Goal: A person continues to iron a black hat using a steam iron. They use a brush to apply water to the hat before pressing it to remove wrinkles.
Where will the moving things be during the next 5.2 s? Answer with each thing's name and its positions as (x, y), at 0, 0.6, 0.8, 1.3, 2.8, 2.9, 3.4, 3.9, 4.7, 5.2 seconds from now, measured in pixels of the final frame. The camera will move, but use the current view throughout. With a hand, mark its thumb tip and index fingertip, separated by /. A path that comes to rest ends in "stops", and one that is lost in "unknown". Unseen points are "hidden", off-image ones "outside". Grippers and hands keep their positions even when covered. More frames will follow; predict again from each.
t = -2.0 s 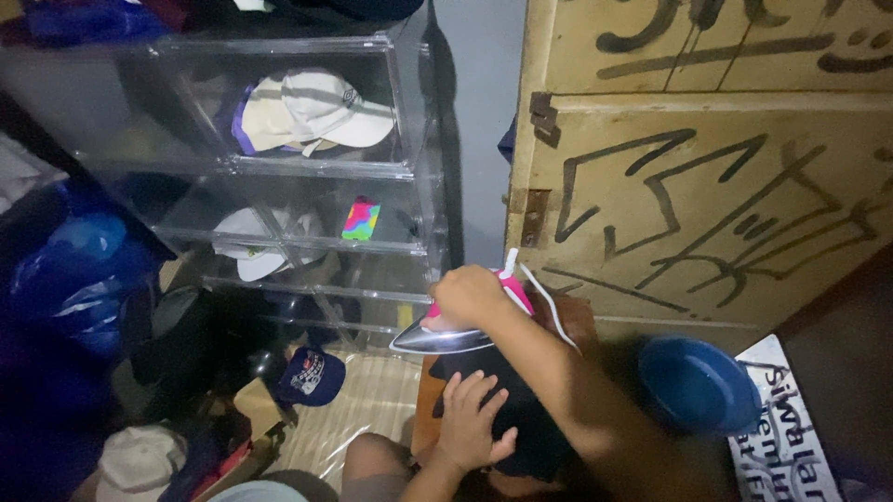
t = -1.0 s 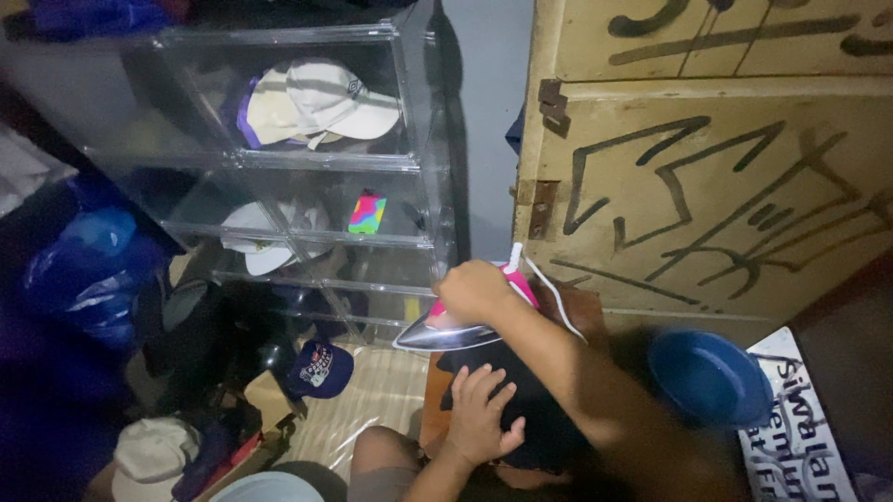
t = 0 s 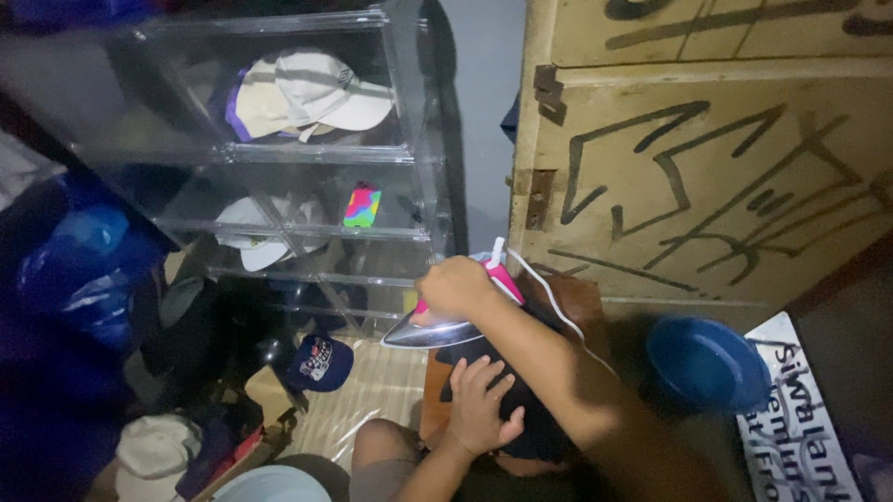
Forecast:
pink and white steam iron: (453, 315) (546, 289) (516, 296) (472, 307) (564, 302) (580, 305) (554, 350) (592, 331) (588, 329) (555, 349)
black cloth: (513, 396) (519, 375) (520, 379) (512, 387) (522, 376) (525, 371) (509, 347) (512, 365) (513, 369) (508, 378)
left hand: (520, 411)/(512, 380) (524, 411)/(515, 380) (525, 411)/(515, 379) (519, 410)/(510, 380) (520, 408)/(510, 375) (520, 411)/(503, 375) (481, 404)/(461, 371) (490, 406)/(463, 374) (487, 411)/(461, 371) (480, 409)/(456, 368)
right hand: (410, 323)/(436, 296) (506, 292)/(537, 269) (476, 299)/(506, 278) (433, 314)/(464, 290) (520, 293)/(559, 287) (538, 296)/(577, 292) (532, 361)/(558, 333) (570, 339)/(585, 308) (566, 333)/(582, 304) (542, 351)/(571, 335)

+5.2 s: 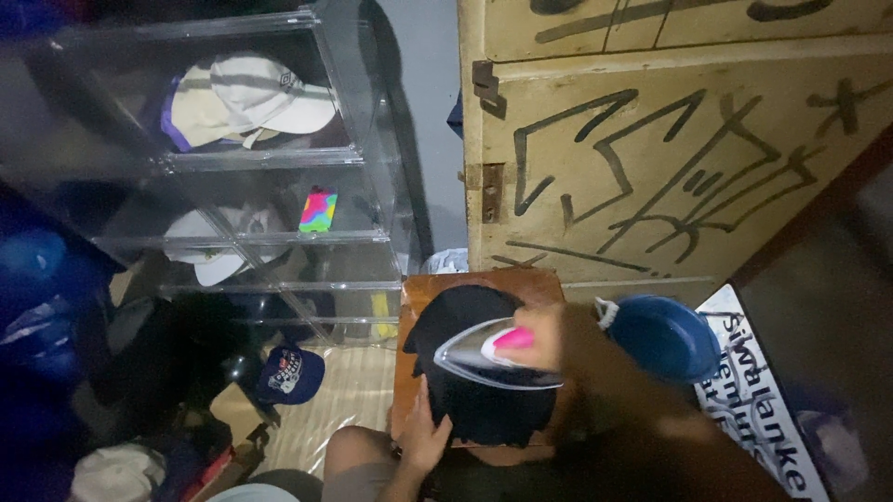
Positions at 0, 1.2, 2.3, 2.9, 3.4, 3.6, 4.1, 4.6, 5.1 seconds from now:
pink and white steam iron: (511, 350) (540, 287) (531, 284) stops
black cloth: (474, 379) (474, 366) (468, 360) (473, 354) (469, 350) stops
left hand: (448, 413)/(422, 375) (445, 409)/(422, 375) (411, 422)/(405, 404) (408, 414)/(412, 416) (437, 416)/(438, 413) (435, 421)/(435, 409) (448, 422)/(442, 420) (446, 426)/(444, 423) (434, 435)/(428, 408)
right hand: (500, 353)/(527, 335) (542, 303)/(552, 302) (538, 417)/(547, 384) (557, 419)/(548, 390) (534, 412)/(552, 399) (530, 411)/(552, 401) (520, 412)/(530, 408) (521, 414)/(532, 404) (520, 420)/(518, 403)

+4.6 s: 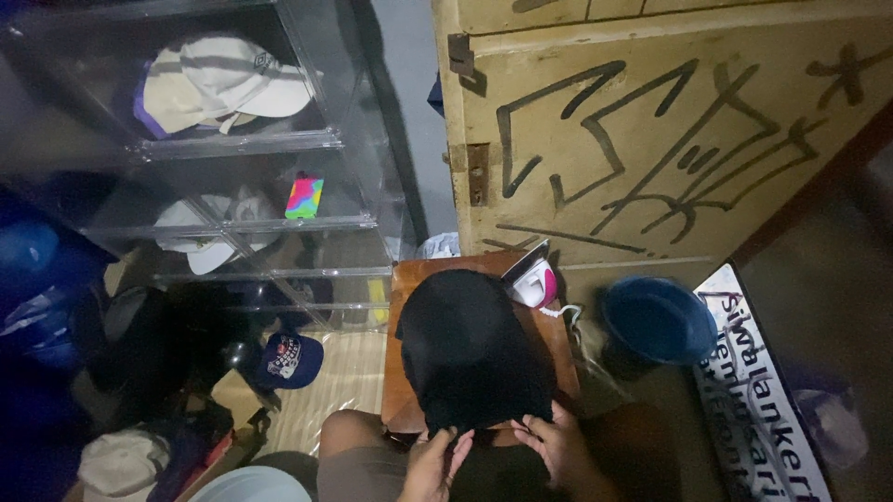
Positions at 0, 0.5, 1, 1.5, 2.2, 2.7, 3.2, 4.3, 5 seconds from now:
black cloth: (470, 351) (468, 345) (466, 342) (467, 340) (464, 336) (439, 236) (457, 354) (464, 356) (465, 359)
left hand: (450, 425)/(448, 420) (438, 435)/(432, 405) (439, 420)/(435, 401) (441, 409)/(429, 395) (420, 405)/(413, 393) (344, 215)/(317, 201) (323, 402)/(288, 364) (393, 314)/(399, 328) (396, 319)/(392, 321)
right hand: (527, 412)/(538, 401) (526, 419)/(523, 401) (529, 407)/(528, 379) (529, 391)/(550, 378) (575, 374)/(565, 362) (571, 197)/(561, 176) (629, 371)/(637, 356) (522, 309)/(518, 306) (532, 330)/(532, 329)

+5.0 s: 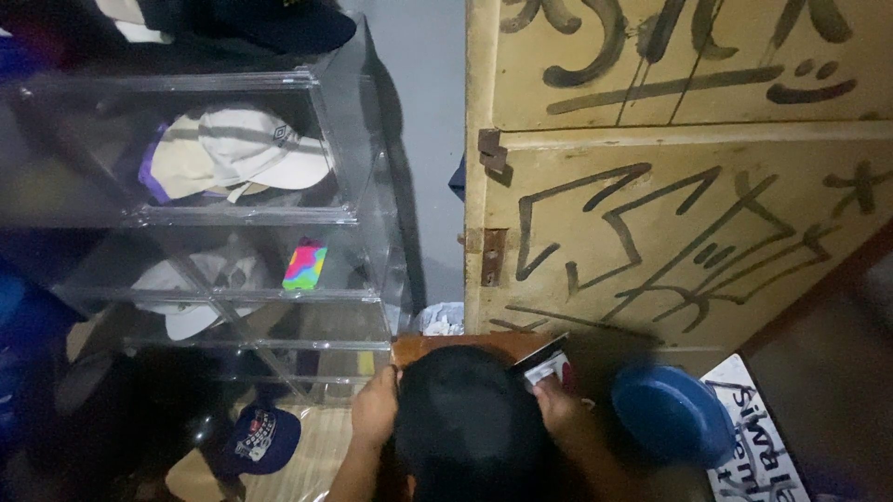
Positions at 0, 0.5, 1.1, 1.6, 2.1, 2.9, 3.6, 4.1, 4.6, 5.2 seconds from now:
black cloth: (467, 424) (468, 419) (461, 418) (457, 415) (461, 411) (457, 403) (456, 399) (456, 389) (460, 395) (450, 436)
left hand: (399, 378)/(393, 380) (394, 436)/(400, 434) (386, 428)/(383, 412) (432, 491)/(419, 485) (405, 490)/(402, 491) (402, 469)/(398, 446) unknown
right hand: (536, 394)/(536, 393) (543, 416)/(537, 415) (529, 395)/(532, 388) (532, 466)/(535, 443) (548, 468)/(545, 452) (542, 444)/(542, 440) (531, 426)/(538, 413) (533, 447)/(539, 417) (514, 476)/(537, 448) (509, 401)/(518, 377)

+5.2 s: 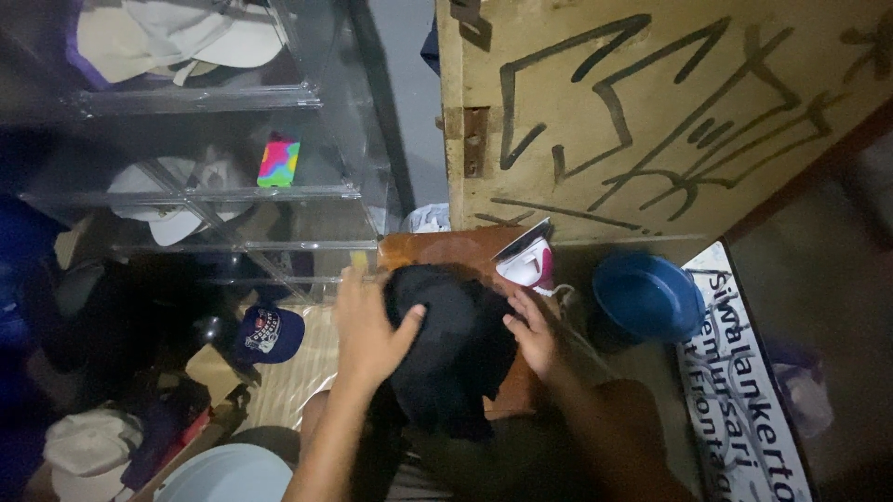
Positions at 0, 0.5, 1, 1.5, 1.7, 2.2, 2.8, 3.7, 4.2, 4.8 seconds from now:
pink and white steam iron: (526, 259) (526, 262) (565, 332) (518, 381) (518, 413) (505, 423) (504, 421) (518, 382) (507, 414) (498, 409)
black cloth: (446, 346) (452, 345) (456, 348) (444, 357) (441, 358) (447, 360) (440, 361) stops
left hand: (423, 306)/(391, 276) (450, 313)/(422, 277) (455, 317)/(423, 278) (446, 322)/(426, 276) (447, 323)/(425, 277) (450, 325)/(426, 280) (450, 323)/(425, 280) stops
right hand: (507, 310)/(516, 287) (529, 272)/(551, 262) (597, 312)/(595, 302) (532, 346)/(526, 347) (534, 375)/(527, 374) (532, 394)/(527, 386) (533, 393)/(529, 388) (536, 352)/(530, 353) (533, 377)/(531, 370) (528, 381)/(525, 372)

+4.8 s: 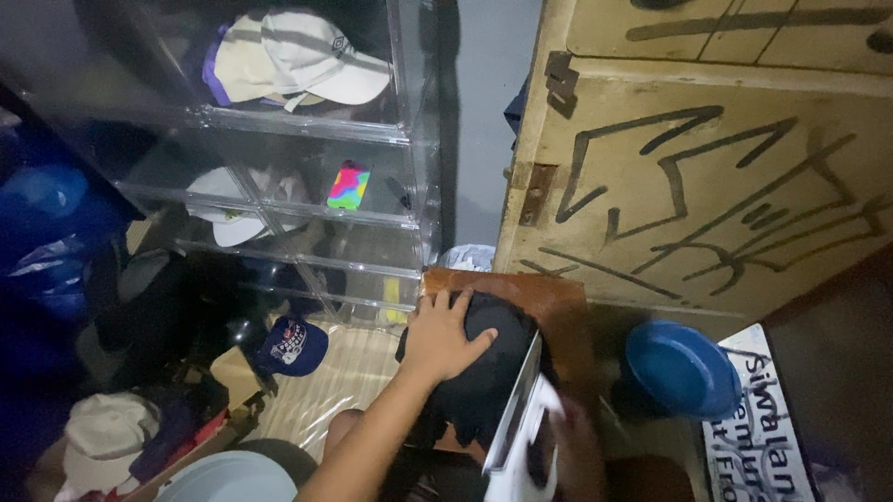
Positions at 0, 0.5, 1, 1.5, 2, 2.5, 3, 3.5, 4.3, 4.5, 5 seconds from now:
pink and white steam iron: (523, 432) (520, 435) (525, 420) (538, 392) (526, 420) (521, 428) (528, 406) (540, 388) (548, 391) (534, 424) (544, 388)
right hand: (555, 409)/(551, 401) (550, 424)/(556, 414) (558, 401)/(560, 395) (564, 370)/(556, 367) (559, 399)/(561, 390) (551, 418)/(552, 411) (557, 388)/(554, 386) (564, 369)/(561, 385) (566, 362)/(561, 384) (559, 416)/(558, 406) (563, 360)/(561, 376)

